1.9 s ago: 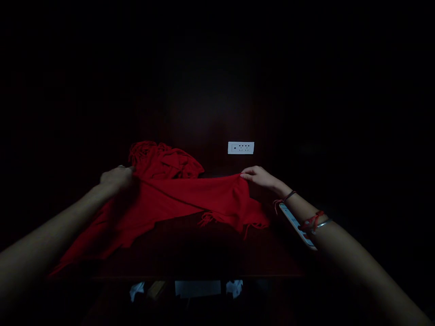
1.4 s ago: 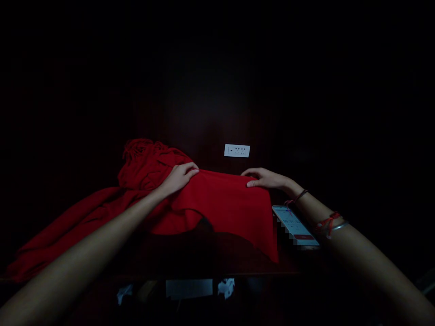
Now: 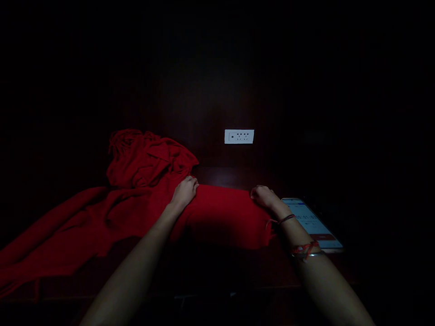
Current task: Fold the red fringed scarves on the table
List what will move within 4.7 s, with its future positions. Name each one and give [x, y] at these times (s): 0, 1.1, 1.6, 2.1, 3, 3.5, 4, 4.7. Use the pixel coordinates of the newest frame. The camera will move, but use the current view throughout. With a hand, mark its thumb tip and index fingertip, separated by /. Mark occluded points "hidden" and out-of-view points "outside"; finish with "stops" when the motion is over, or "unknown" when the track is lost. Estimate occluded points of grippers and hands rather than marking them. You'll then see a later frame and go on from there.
red fringed scarf: [146, 210] [139, 209] [143, 200] [145, 197] [144, 215] stops
left hand: [197, 184]/[198, 187] [194, 170]/[196, 173] [145, 148]/[142, 160] unknown
right hand: [256, 196]/[252, 198] [276, 169]/[272, 167] [300, 157]/[296, 161] [321, 137]/[315, 144] [243, 205]/[239, 200] [261, 205]/[256, 202] [252, 210]/[246, 198] [249, 195]/[246, 188]

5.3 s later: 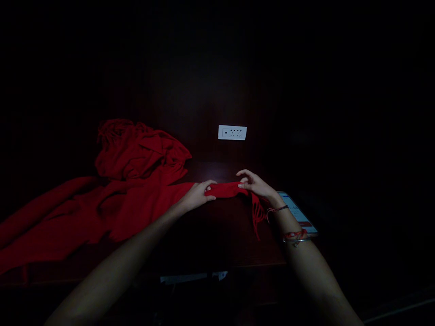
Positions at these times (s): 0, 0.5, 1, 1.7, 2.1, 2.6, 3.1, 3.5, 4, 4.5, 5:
left hand: [215, 198]/[217, 185] [202, 187]/[203, 185] [200, 180]/[201, 179] [199, 179]/[199, 181] [197, 179]/[197, 181] [202, 180]/[205, 181] [216, 191]/[217, 188] [211, 185]/[210, 186] [210, 182]/[212, 183] [212, 181]/[213, 183] [208, 179]/[209, 180]
right hand: [239, 186]/[237, 176] [226, 202]/[221, 184] [214, 206]/[216, 183] [227, 205]/[228, 203] [227, 194]/[227, 195] [244, 174]/[239, 173] [232, 185]/[231, 184] [240, 187]/[233, 182] [229, 187]/[227, 186] [228, 187]/[227, 184] [230, 190]/[229, 187]

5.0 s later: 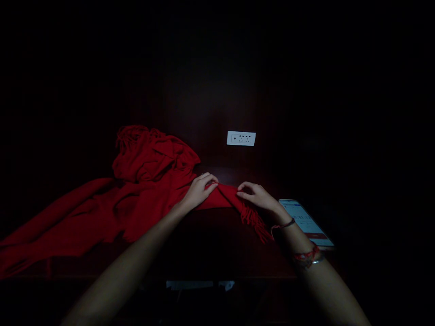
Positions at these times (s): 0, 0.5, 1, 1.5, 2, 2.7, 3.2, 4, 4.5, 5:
left hand: [217, 184]/[219, 185] [216, 182]/[217, 183] [215, 183]/[218, 184] [223, 194]/[224, 192] [223, 193]/[225, 193] [224, 196]/[223, 196] [223, 197]/[221, 199] [219, 196]/[221, 192] [215, 198]/[218, 194] [216, 197]/[216, 196]
right hand: [239, 196]/[238, 193] [242, 187]/[242, 188] [241, 189]/[238, 190] [245, 185]/[240, 181] [249, 184]/[244, 184] [242, 190]/[238, 191] [232, 198]/[230, 194] [237, 192]/[238, 193] [247, 191]/[248, 189] [235, 193]/[235, 195]

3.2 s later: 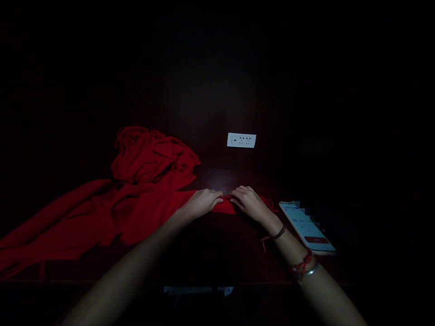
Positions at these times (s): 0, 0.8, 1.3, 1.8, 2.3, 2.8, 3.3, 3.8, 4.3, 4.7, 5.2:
red fringed scarf: [144, 212] [143, 212] [142, 213] [143, 211] [142, 212] [139, 207] [137, 206] [139, 203] [141, 207] [142, 207] [134, 206]
left hand: [222, 199]/[220, 201] [218, 199]/[220, 194] [214, 200]/[217, 196] [215, 199]/[215, 199] [216, 196]/[216, 198] [211, 195]/[213, 196] [214, 197]/[215, 197] [211, 194]/[211, 193] [215, 195]/[214, 196] [210, 195]/[211, 192] [186, 195]/[192, 195]
right hand: [231, 200]/[229, 197] [236, 194]/[238, 196] [246, 193]/[247, 191] [234, 195]/[234, 198] [230, 201]/[231, 198] [233, 197]/[232, 190] [233, 197]/[231, 192] [234, 194]/[233, 193] [230, 195]/[229, 195] [234, 191]/[231, 187] [233, 194]/[235, 197]

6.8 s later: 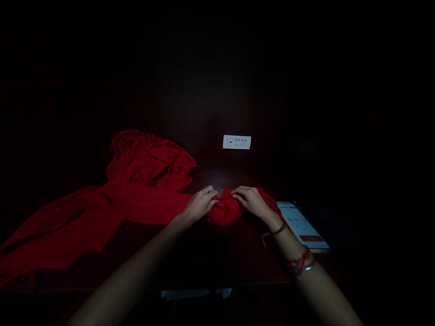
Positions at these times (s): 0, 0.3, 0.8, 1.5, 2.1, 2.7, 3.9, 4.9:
red fringed scarf: [141, 205] [140, 206] [140, 205] [134, 203] [146, 183] [135, 224] [151, 223] [155, 212]
left hand: [217, 199]/[218, 200] [220, 198]/[221, 199] [221, 201]/[222, 196] [169, 173]/[173, 170] [109, 128]/[113, 130] [105, 194]/[116, 182] [180, 191]/[175, 198] [160, 185]/[160, 187]
right hand: [233, 195]/[230, 196] [232, 196]/[230, 196] [229, 195]/[227, 197] [245, 198]/[245, 200] [249, 182]/[251, 183] [235, 227]/[233, 230] [257, 196]/[256, 197] [271, 186]/[269, 188]

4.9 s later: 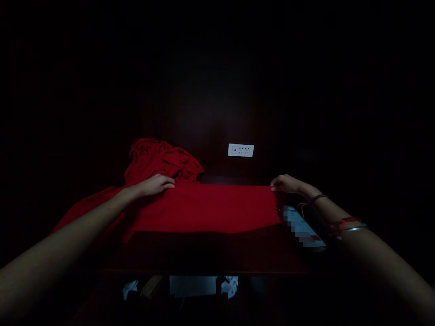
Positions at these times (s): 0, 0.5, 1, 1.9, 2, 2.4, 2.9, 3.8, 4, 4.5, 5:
red fringed scarf: [170, 210] [172, 206] [169, 187] [154, 204] [158, 207] stops
left hand: [175, 186]/[174, 188] [163, 188]/[163, 189] [155, 163]/[154, 161] [206, 204]/[204, 206] [219, 202]/[217, 199] [221, 208]/[216, 196] [219, 217]/[214, 199] [219, 208]/[215, 196] [219, 214]/[215, 199] [216, 217]/[209, 197] [214, 202]/[206, 196]
right hand: [273, 189]/[271, 191] [277, 187]/[275, 191] [269, 173]/[268, 175] [274, 195]/[273, 197] [251, 198]/[252, 198] [228, 206]/[230, 198] [230, 210]/[234, 199] [227, 214]/[225, 205] [236, 207]/[238, 200] [245, 198]/[246, 193] [230, 208]/[232, 200]

